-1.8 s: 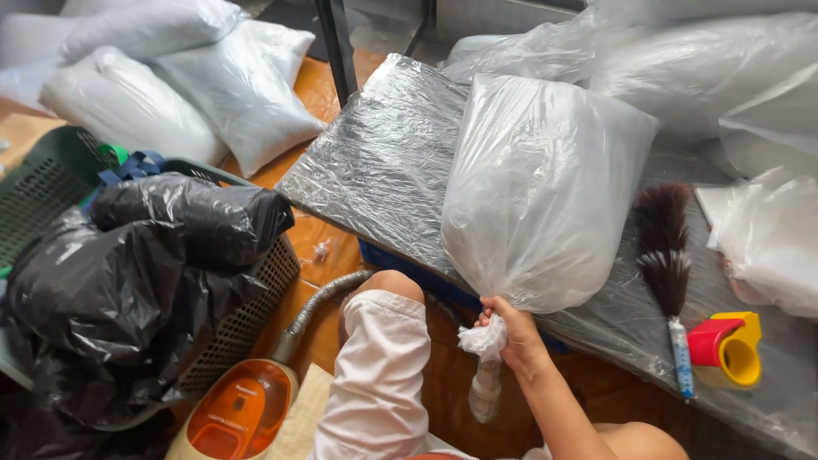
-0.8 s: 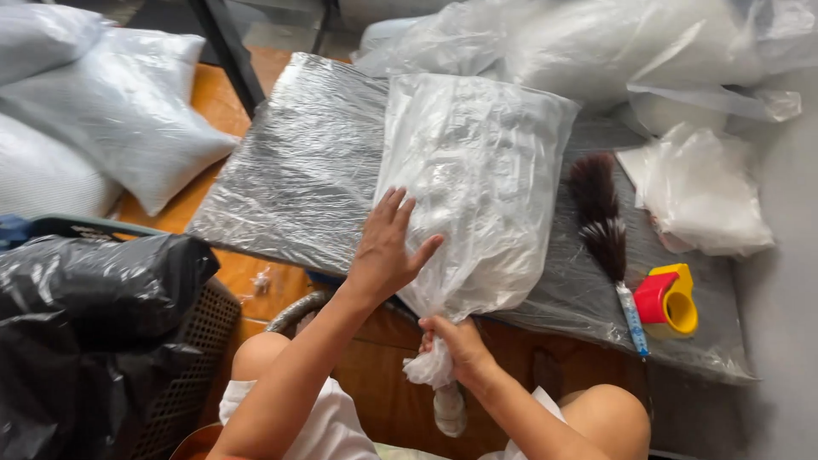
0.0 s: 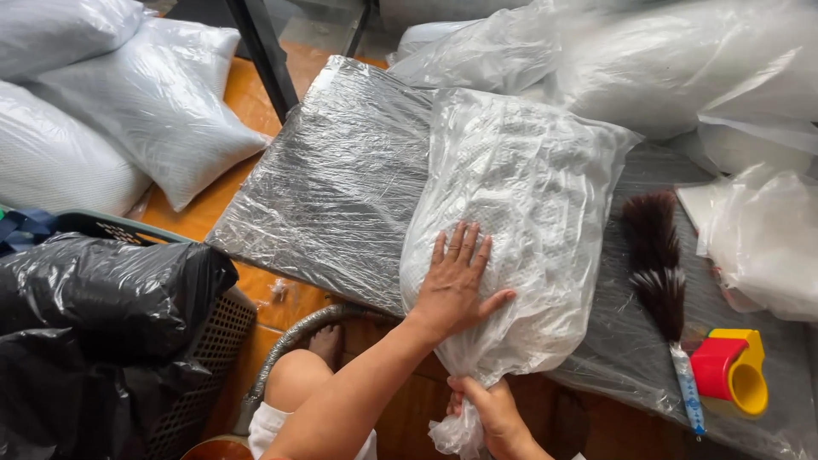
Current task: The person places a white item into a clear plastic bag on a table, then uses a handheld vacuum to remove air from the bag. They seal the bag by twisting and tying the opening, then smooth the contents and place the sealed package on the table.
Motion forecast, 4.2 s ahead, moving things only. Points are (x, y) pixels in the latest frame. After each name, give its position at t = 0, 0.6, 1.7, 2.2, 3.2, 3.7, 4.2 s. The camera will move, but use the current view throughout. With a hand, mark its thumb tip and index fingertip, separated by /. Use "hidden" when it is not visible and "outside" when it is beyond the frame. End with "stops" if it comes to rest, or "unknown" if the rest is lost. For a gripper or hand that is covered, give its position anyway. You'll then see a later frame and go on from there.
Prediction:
gray vacuum hose with nozzle: (473, 451) outside outside stops

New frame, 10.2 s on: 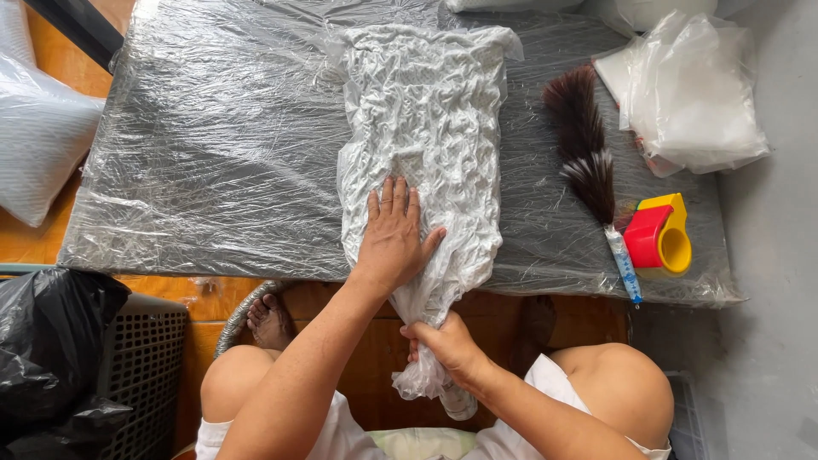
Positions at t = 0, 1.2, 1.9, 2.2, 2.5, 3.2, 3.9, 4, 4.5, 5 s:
clear plastic bag with white pillow: (422, 164) (423, 165) (423, 166) (427, 166) (426, 165) (426, 165) (431, 159) (431, 158) (429, 151) (438, 146)
gray vacuum hose with nozzle: (456, 400) (456, 400) (459, 399) (458, 399) (458, 400) (460, 396) (467, 392) (468, 394) (482, 400) (478, 397)
left hand: (445, 229)/(414, 186) (445, 229)/(415, 187) (445, 229)/(415, 188) (371, 162)/(352, 159) (351, 161)/(346, 189) (353, 116)/(344, 151) (375, 70)/(375, 61) (459, 94)/(458, 83) (497, 138)/(489, 143) (531, 129)/(523, 108)

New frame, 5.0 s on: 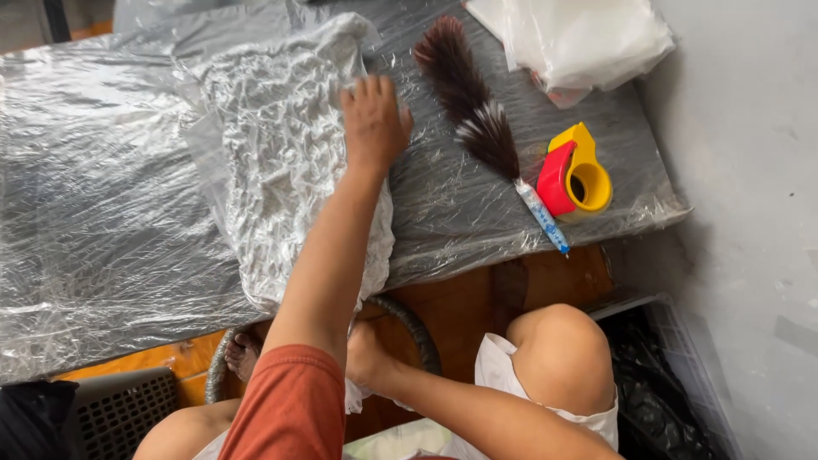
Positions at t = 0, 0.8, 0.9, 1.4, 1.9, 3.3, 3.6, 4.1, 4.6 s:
clear plastic bag with white pillow: (294, 164) (293, 152) (291, 163) (301, 165) (306, 173) (293, 187) (284, 191) (292, 188) (293, 189)
gray vacuum hose with nozzle: (403, 405) (426, 347) (426, 348) (405, 405) (408, 409) (398, 402) (391, 400) (388, 394) (393, 387)
left hand: (405, 106)/(386, 88) (409, 78)/(399, 37) (406, 82)/(390, 73) (388, 171)/(385, 167) (401, 152)/(391, 158) (316, 273)/(269, 244) (318, 276)/(272, 243) (303, 265)/(274, 239) (325, 273)/(273, 241)
right hand: (324, 345)/(324, 353) (331, 346)/(327, 351) (325, 356)/(327, 362) (320, 359)/(328, 367) (322, 356)/(320, 367) (326, 344)/(338, 348) (328, 349)/(340, 355) (334, 348)/(345, 363) (338, 342)/(349, 359)

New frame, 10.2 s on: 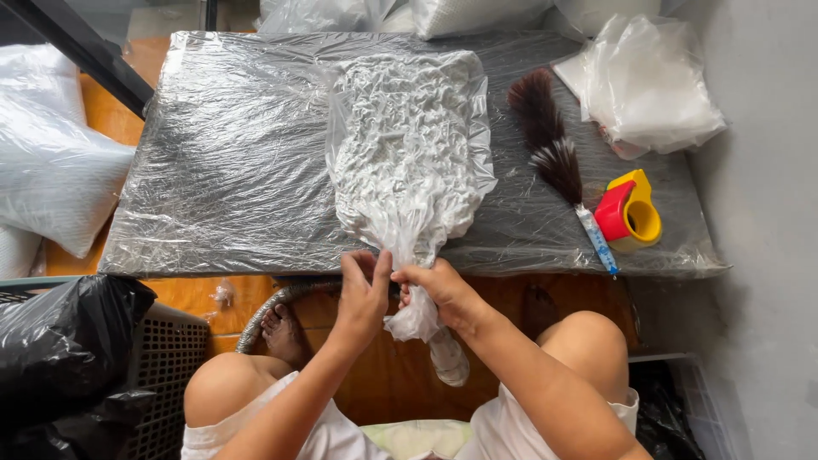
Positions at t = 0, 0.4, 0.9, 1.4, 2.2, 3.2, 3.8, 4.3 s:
clear plastic bag with white pillow: (409, 151) (417, 158) (425, 163) (427, 161) (425, 161) (419, 163) (416, 163) (409, 161)
gray vacuum hose with nozzle: (445, 353) (436, 363) (430, 380) (435, 392) (408, 350) (406, 358) (339, 390) (394, 329)
left hand: (387, 254)/(370, 258) (401, 307)/(404, 284) (405, 302)/(433, 339) (437, 320)/(436, 350) (435, 339)/(391, 315) (427, 373)/(383, 339) (353, 387)/(349, 369) (384, 312)/(388, 318)
right hand: (392, 277)/(400, 279) (387, 281)/(397, 290) (387, 280)/(392, 284) (388, 267)/(393, 273) (392, 245)/(390, 254) (386, 250)/(386, 252) (405, 271)/(407, 261) (399, 271)/(420, 275)

